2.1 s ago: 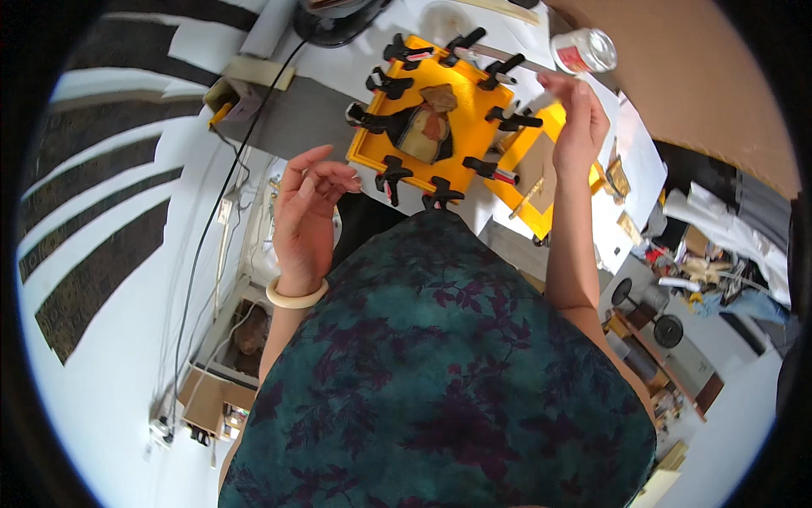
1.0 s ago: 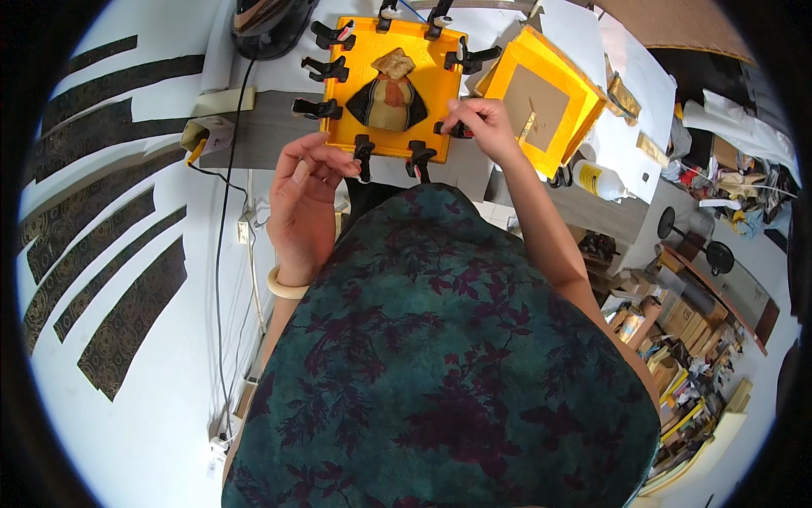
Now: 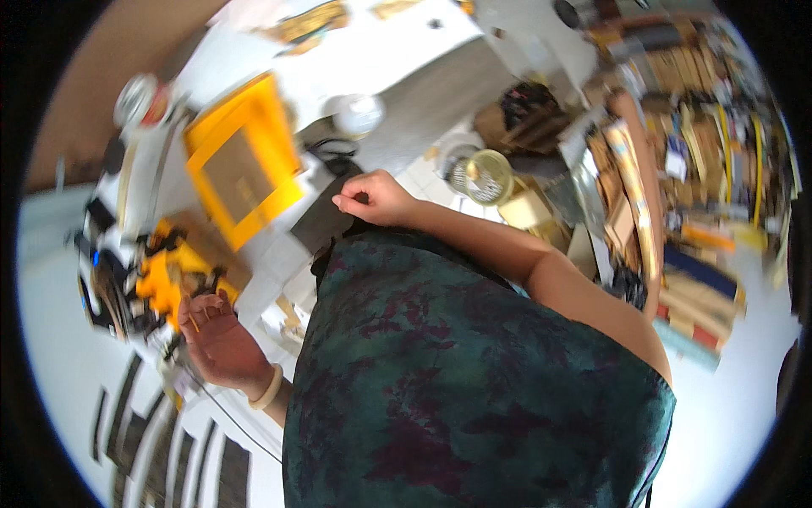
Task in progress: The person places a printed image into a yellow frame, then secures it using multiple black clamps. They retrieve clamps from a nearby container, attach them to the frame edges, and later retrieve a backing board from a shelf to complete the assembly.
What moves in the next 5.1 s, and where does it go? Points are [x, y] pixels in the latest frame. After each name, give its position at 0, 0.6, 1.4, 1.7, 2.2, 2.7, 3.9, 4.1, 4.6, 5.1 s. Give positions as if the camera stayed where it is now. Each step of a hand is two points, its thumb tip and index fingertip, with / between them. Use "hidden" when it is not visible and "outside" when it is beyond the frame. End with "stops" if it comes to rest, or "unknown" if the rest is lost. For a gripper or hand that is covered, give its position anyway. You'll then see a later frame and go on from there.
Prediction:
black clamp: hidden hidden hidden hidden hidden [477, 61] [187, 263] [191, 257] [184, 263] [184, 263]
left hand: [186, 339]/[184, 295] [448, 74]/[452, 69] [461, 75]/[449, 55] [459, 80]/[447, 58] [465, 80]/[458, 60] [476, 68]/[459, 58] [262, 375]/[259, 368] [245, 377]/[244, 369] [234, 370]/[233, 362] [232, 369]/[231, 360]
right hand: [341, 200]/[358, 204] [495, 126]/[490, 135] [517, 113]/[520, 116] [517, 118]/[520, 121] [525, 106]/[527, 112] [507, 69]/[506, 58] [169, 259]/[176, 253] [174, 256]/[183, 250] [152, 247]/[162, 252] [140, 239]/[162, 237]

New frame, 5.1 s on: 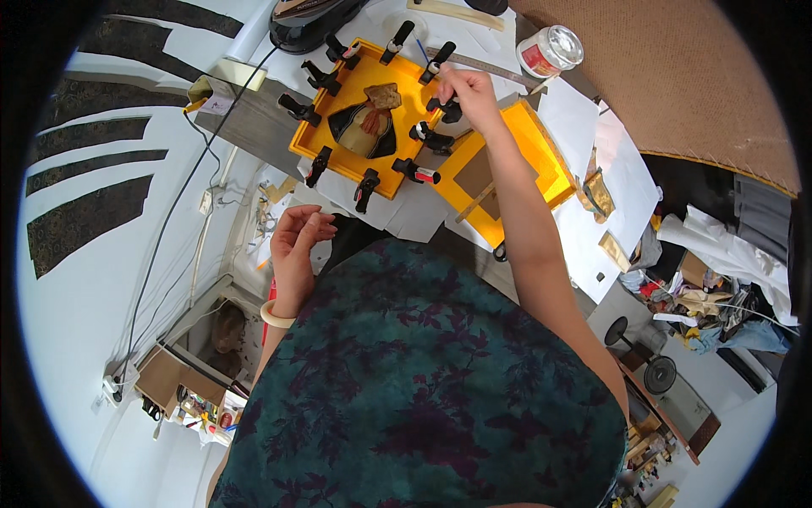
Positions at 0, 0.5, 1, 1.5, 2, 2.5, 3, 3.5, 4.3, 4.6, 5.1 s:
left hand: [314, 217]/[318, 209] [318, 217]/[322, 209] [316, 217]/[320, 209] [316, 214]/[322, 206] [314, 214]/[319, 206] [317, 215]/[323, 207] [268, 192]/[271, 186] [274, 153]/[286, 135] [311, 193]/[334, 154] [305, 190]/[326, 151] [308, 190]/[328, 150]
right hand: [445, 66]/[446, 97] [447, 64]/[450, 90] [464, 75]/[458, 80] [409, 146]/[399, 166] [405, 152]/[398, 173] [454, 95]/[432, 101] [478, 109]/[456, 112] [392, 148]/[391, 141] [361, 209]/[382, 174] [363, 208]/[383, 177] [349, 203]/[365, 175]

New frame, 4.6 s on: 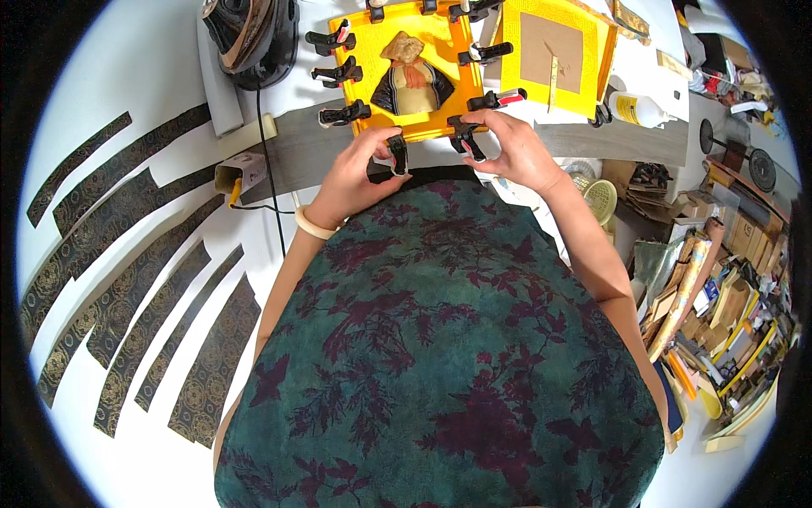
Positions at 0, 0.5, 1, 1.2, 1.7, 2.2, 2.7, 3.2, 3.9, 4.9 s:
black clamp: [466, 137] [444, 142] [440, 140] [441, 139] [466, 139] stops
black clamp: [429, 6] [429, 6] [429, 6] [429, 6] [429, 6] [429, 6] [429, 6] outside outside [387, 9]
left hand: [406, 179]/[401, 132] [409, 177]/[403, 130] [410, 180]/[401, 130] [411, 180]/[402, 130] [411, 180]/[402, 129] [362, 148]/[349, 125] [353, 21]/outside [379, 16]/outside [364, 20]/outside [286, 63]/[285, 50]
right hand: [472, 158]/[471, 119] [456, 162]/[453, 128] [450, 159]/[444, 118] [454, 159]/[448, 120] [477, 159]/[471, 123] [501, 116]/[504, 105] [469, 6]/outside [433, 5]/outside [439, 5]/outside [380, 14]/outside

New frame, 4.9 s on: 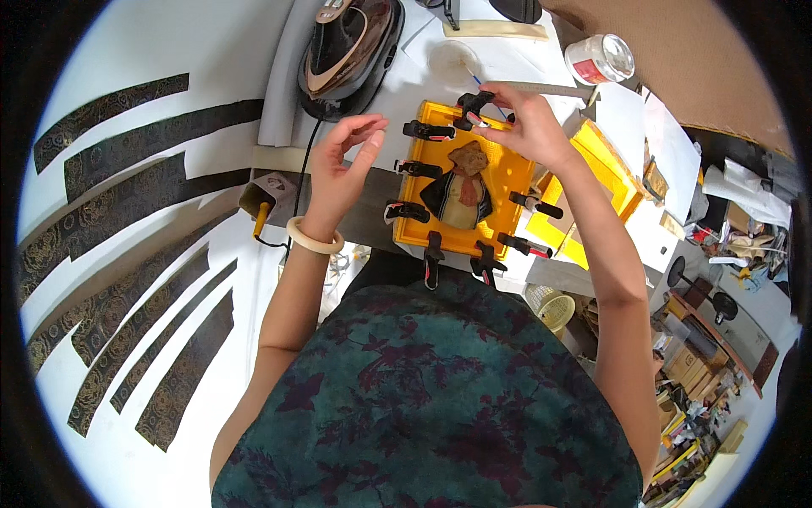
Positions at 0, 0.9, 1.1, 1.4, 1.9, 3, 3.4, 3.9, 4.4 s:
yellow-bordered board with fabric tab: [566, 213] [566, 213] [583, 208] [606, 231] [637, 326] [505, 308] [519, 326] [515, 289] [509, 292]
black clamp: [473, 109] [506, 116] [506, 116] [506, 116] hidden hidden hidden hidden hidden
left hand: [379, 136]/[382, 119] [372, 169]/[380, 153] [414, 194]/[426, 178] [593, 297]/[597, 278] [660, 338]/[673, 303] [479, 277]/[480, 275] [455, 267]/[458, 255] [479, 239]/[479, 243] [458, 249]/[453, 249]
right hand: [478, 131]/[485, 89] [599, 239]/[608, 246] [577, 244]/[569, 246] [590, 257]/[588, 255] [604, 352]/[600, 349] [521, 301]/[512, 295] [525, 301]/[516, 289] [515, 265]/[506, 262] [514, 267]/[506, 266]

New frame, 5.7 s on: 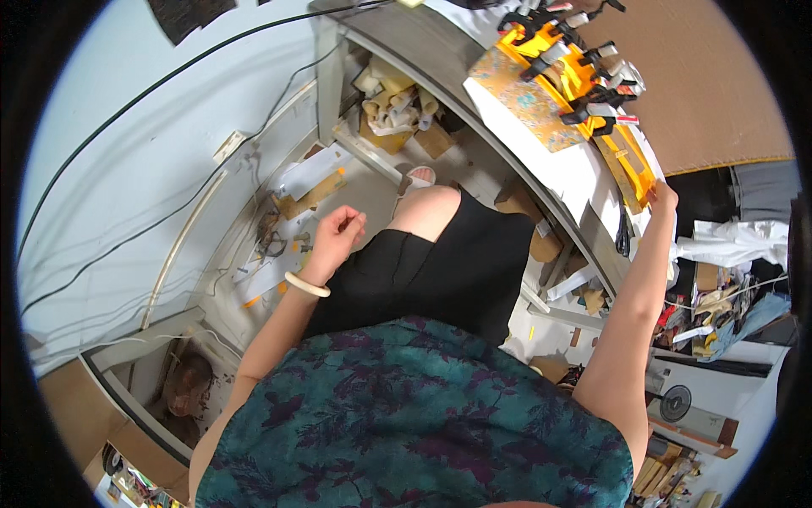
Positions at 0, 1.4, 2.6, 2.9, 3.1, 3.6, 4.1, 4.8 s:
bundle of paper rolls: [393, 102] [393, 102] [423, 108] [423, 109] [415, 104] [429, 91] [429, 91] [396, 96]
left hand: [368, 217]/[368, 225] [446, 158]/[438, 157] [441, 162]/[435, 164] [438, 158]/[434, 160] [434, 154]/[433, 157] [439, 141]/[432, 146] [444, 143]/[439, 146] [428, 126]/[424, 128]
right hand: [670, 188]/[668, 189] [487, 174]/[496, 179] [435, 112]/[441, 112] [432, 108]/[436, 109] [433, 116]/[433, 118] [412, 124]/[406, 124] [457, 145]/[461, 144] [371, 112]/[376, 113]

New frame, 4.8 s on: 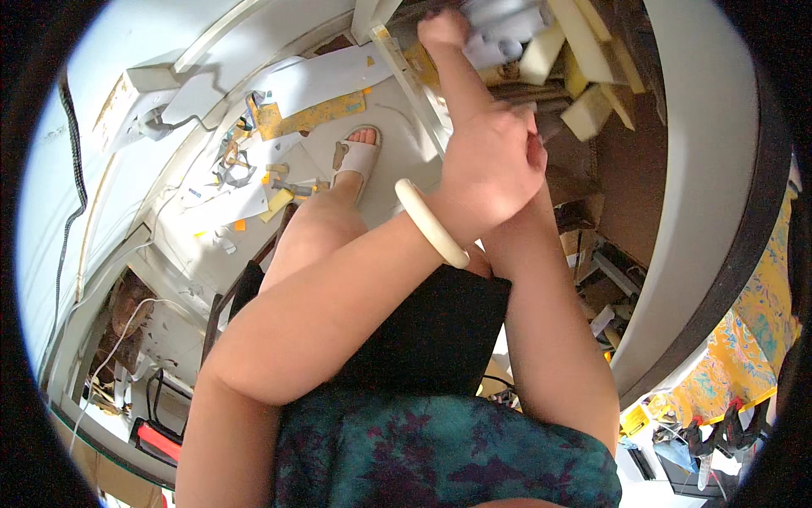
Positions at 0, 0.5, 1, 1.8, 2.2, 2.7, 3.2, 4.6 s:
yellow-bordered board with fabric tab: hidden hidden hidden hidden hidden [702, 417] [702, 380] [401, 491]
plain cardboard backing sheet: hidden hidden [481, 90] [525, 103] [526, 170] [487, 457] [622, 446] [496, 336]
bundle of paper rolls: [497, 28] [484, 14] stops
left hand: [540, 157]/[528, 150] [543, 179]/[531, 169] [551, 190]/[540, 177] [494, 113]/[480, 93] [486, 96]/[491, 96] [421, 478]/[435, 451] [688, 368]/[681, 346] [332, 428]/[344, 415]
right hand: [435, 23]/[443, 25] [483, 122]/[491, 122] [481, 93]/[490, 97] [557, 105]/[553, 117] [561, 221]/[555, 224] [515, 460]/[508, 446] [584, 467]/[587, 460] [547, 370]/[546, 357]

